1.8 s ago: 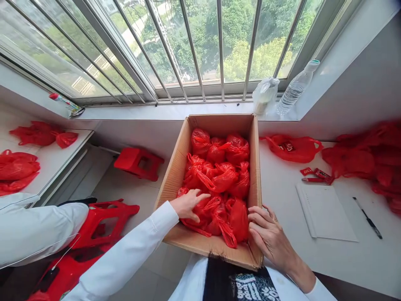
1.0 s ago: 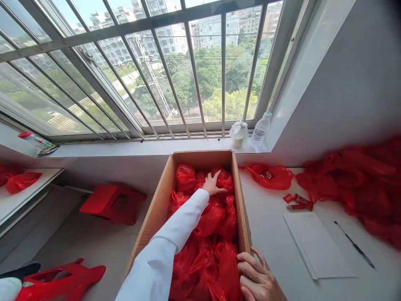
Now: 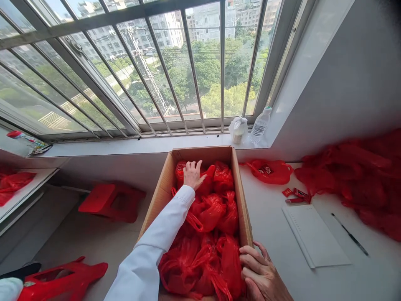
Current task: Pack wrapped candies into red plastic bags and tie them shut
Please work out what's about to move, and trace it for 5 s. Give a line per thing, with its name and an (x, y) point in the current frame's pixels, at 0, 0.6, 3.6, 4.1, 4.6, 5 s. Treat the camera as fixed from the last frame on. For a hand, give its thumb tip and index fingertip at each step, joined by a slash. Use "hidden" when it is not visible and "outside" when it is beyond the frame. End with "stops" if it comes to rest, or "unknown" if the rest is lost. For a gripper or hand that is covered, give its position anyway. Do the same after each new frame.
large cardboard box: (197, 226) (198, 237) (192, 222) (202, 189) stops
black and clear pen: (350, 235) (350, 235) (350, 235) (350, 235) (350, 235) (357, 219)
left hand: (204, 174)/(201, 167) (164, 195)/(161, 192) unknown
right hand: (247, 273)/(243, 279) (249, 231)/(247, 229) (245, 243)/(244, 208) (261, 242)/(250, 219) (377, 232)/(373, 230) (358, 223)/(361, 226)

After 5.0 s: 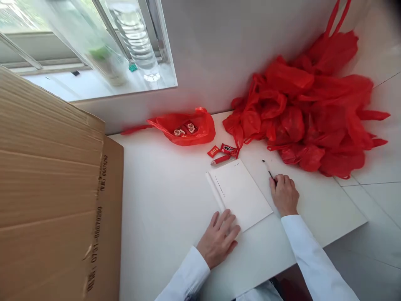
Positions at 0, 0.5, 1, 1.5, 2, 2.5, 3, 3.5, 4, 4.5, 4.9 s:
black and clear pen: (271, 174) (271, 175) (267, 187) (241, 209) (240, 191) (243, 194) (244, 194) (244, 194) (244, 193) (253, 205) (242, 206)
black pen cap: hidden hidden (250, 195) (228, 228) (235, 224) (238, 225) (238, 224) (239, 224) (237, 224) (221, 217) (225, 223)
left hand: (234, 237)/(239, 228) (236, 237)/(242, 228) (230, 237)/(236, 228) (228, 230)/(228, 235) (232, 228)/(234, 226) (232, 226)/(232, 227) (232, 226)/(233, 228) (232, 226)/(233, 230) (233, 228)/(234, 229) (223, 216)/(224, 220) (224, 219)/(227, 223)
right hand: (270, 180)/(273, 182) (273, 178)/(273, 180) (263, 187)/(261, 187) (243, 203)/(245, 207) (226, 193)/(230, 193) (226, 194)/(231, 199) (227, 194)/(231, 199) (228, 194)/(232, 199) (228, 194)/(232, 198) (239, 205)/(238, 212) (230, 210)/(225, 215)

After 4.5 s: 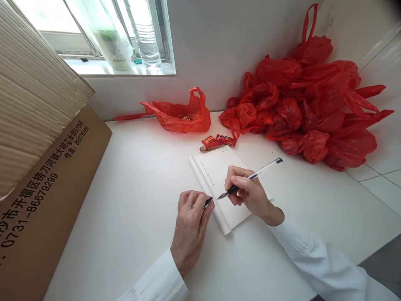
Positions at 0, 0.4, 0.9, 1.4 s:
black and clear pen: (251, 177) (237, 186) (236, 202) (266, 145)
black pen cap: (208, 202) (212, 207) (210, 219) hidden
left hand: (210, 204)/(213, 211) (212, 208)/(216, 214) (205, 221)/(215, 220) (202, 209)/(203, 188)
right hand: (230, 178)/(231, 191) (219, 186)/(212, 196) (209, 202)/(180, 217) (262, 151)/(261, 155)

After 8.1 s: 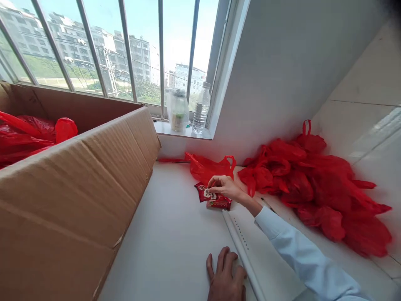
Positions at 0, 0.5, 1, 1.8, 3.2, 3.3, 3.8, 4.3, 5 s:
red plastic bag of candies: hidden hidden (367, 221) outside (243, 271) (244, 270) (244, 277) (232, 243) (236, 250)
red plastic bag with long handles: hidden hidden hidden outside (397, 272) stops
right hand: (213, 187)/(211, 187) (282, 197)/(276, 195) (362, 228)/(385, 226) outside (390, 254)/outside (374, 252)/(394, 241) (254, 247)/(251, 253) (270, 244)/(264, 233) (274, 238)/(278, 237)

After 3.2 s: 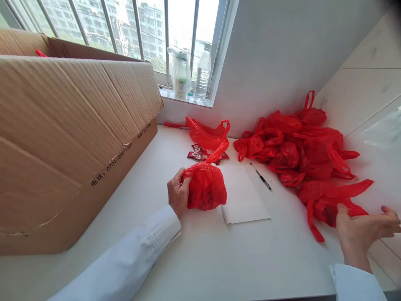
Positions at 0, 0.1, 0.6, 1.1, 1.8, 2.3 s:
red plastic bag of candies: (206, 186) (207, 186) (205, 188) (201, 170) (204, 175) (200, 178)
left hand: (190, 175)/(189, 183) (191, 177)/(192, 180) (190, 170)/(191, 181) (173, 167)/(173, 163) (169, 163)/(172, 174) (178, 166)/(175, 166)
right hand: (334, 198)/(368, 195) (315, 189)/(334, 182) (217, 172)/(215, 177) (231, 175)/(229, 169) (237, 173)/(240, 173) (224, 171)/(228, 172)

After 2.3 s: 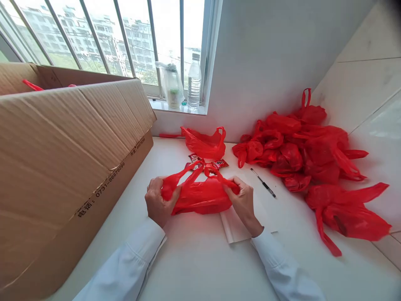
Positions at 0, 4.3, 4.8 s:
left hand: (174, 183)/(173, 182) (158, 180)/(160, 179) (156, 179)/(159, 176)

